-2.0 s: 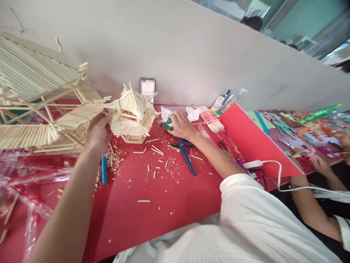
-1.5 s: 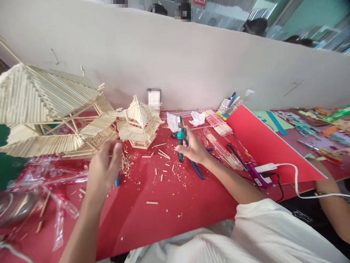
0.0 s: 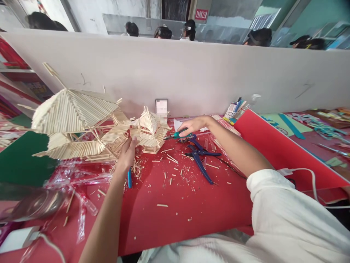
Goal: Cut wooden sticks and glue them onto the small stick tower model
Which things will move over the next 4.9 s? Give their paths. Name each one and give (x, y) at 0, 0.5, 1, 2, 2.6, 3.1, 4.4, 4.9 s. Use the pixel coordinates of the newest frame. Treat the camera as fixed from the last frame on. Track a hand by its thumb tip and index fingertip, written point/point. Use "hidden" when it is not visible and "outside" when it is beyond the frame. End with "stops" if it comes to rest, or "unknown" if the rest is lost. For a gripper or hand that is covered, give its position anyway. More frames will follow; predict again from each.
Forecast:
right hand: (180, 138)/(179, 141) (176, 138)/(177, 140) (175, 139)/(176, 138) (178, 142)/(181, 138) (172, 135)/(180, 136) stops

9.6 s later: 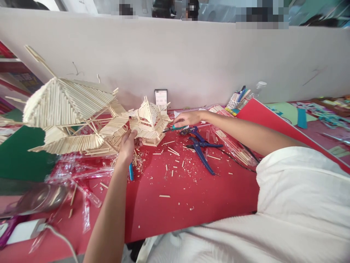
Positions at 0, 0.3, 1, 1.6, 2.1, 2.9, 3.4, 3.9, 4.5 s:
right hand: (174, 128)/(178, 130) (175, 129)/(177, 131) (175, 130)/(175, 131) (176, 131)/(176, 131) (173, 130)/(182, 131) (173, 130)/(185, 130) (173, 131)/(184, 133) stops

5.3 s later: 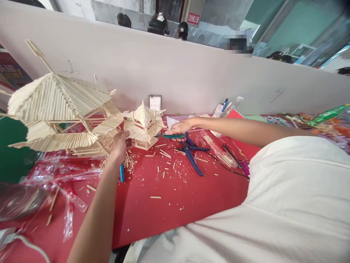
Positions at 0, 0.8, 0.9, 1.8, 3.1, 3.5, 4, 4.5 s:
teal-handled cutting pliers: (167, 136) (165, 137) (165, 138) (163, 145) (167, 163) stops
left hand: (131, 132)/(127, 132) (130, 132)/(128, 132) (129, 132)/(127, 133) (129, 132)/(126, 133) (141, 136)/(138, 135) (143, 135)/(139, 136) (139, 135)/(135, 139) (122, 131)/(123, 133)
right hand: (164, 134)/(177, 140) (163, 136)/(176, 141) (161, 136)/(176, 142) (164, 150)/(170, 145) (160, 130)/(163, 134) (161, 126)/(164, 129) (159, 120)/(161, 122) (163, 134)/(164, 134)

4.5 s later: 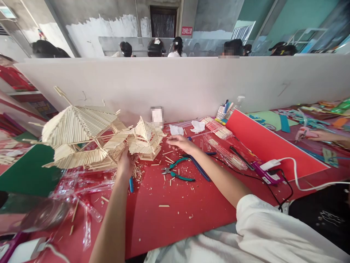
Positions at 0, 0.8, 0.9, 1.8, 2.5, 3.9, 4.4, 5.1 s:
left hand: (128, 144)/(130, 146) (129, 145)/(128, 146) (130, 145)/(129, 147) (138, 163)/(137, 162) (140, 161)/(142, 160) (169, 162)/(168, 168) (170, 162)/(169, 166) (161, 161)/(166, 158)
right hand: (166, 143)/(167, 143) (167, 143)/(167, 140) (166, 142)/(167, 140) (178, 153)/(176, 154) (178, 155)/(177, 157) (171, 160)/(167, 162) (170, 157)/(172, 161) (167, 154)/(169, 156)

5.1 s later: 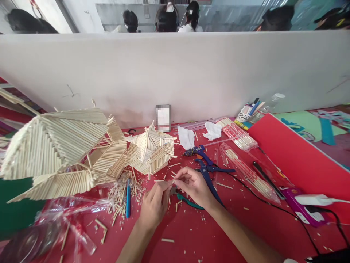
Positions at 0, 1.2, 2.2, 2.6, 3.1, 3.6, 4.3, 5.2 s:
short wooden stick piece: (173, 182) (169, 182) (172, 158) (172, 157) (170, 156) hidden hidden hidden
left hand: (166, 188)/(172, 186) (164, 187)/(169, 185) (169, 163)/(172, 160) (168, 163)/(172, 160) (168, 161)/(168, 158) (165, 163)/(170, 158) (176, 174)/(176, 178) (172, 187)/(172, 186)
right hand: (174, 181)/(176, 181) (178, 161)/(173, 160) (179, 167)/(175, 163) (179, 167)/(171, 157) (179, 170)/(171, 156) (191, 162)/(186, 164) (199, 182)/(196, 174) (209, 180)/(212, 165)

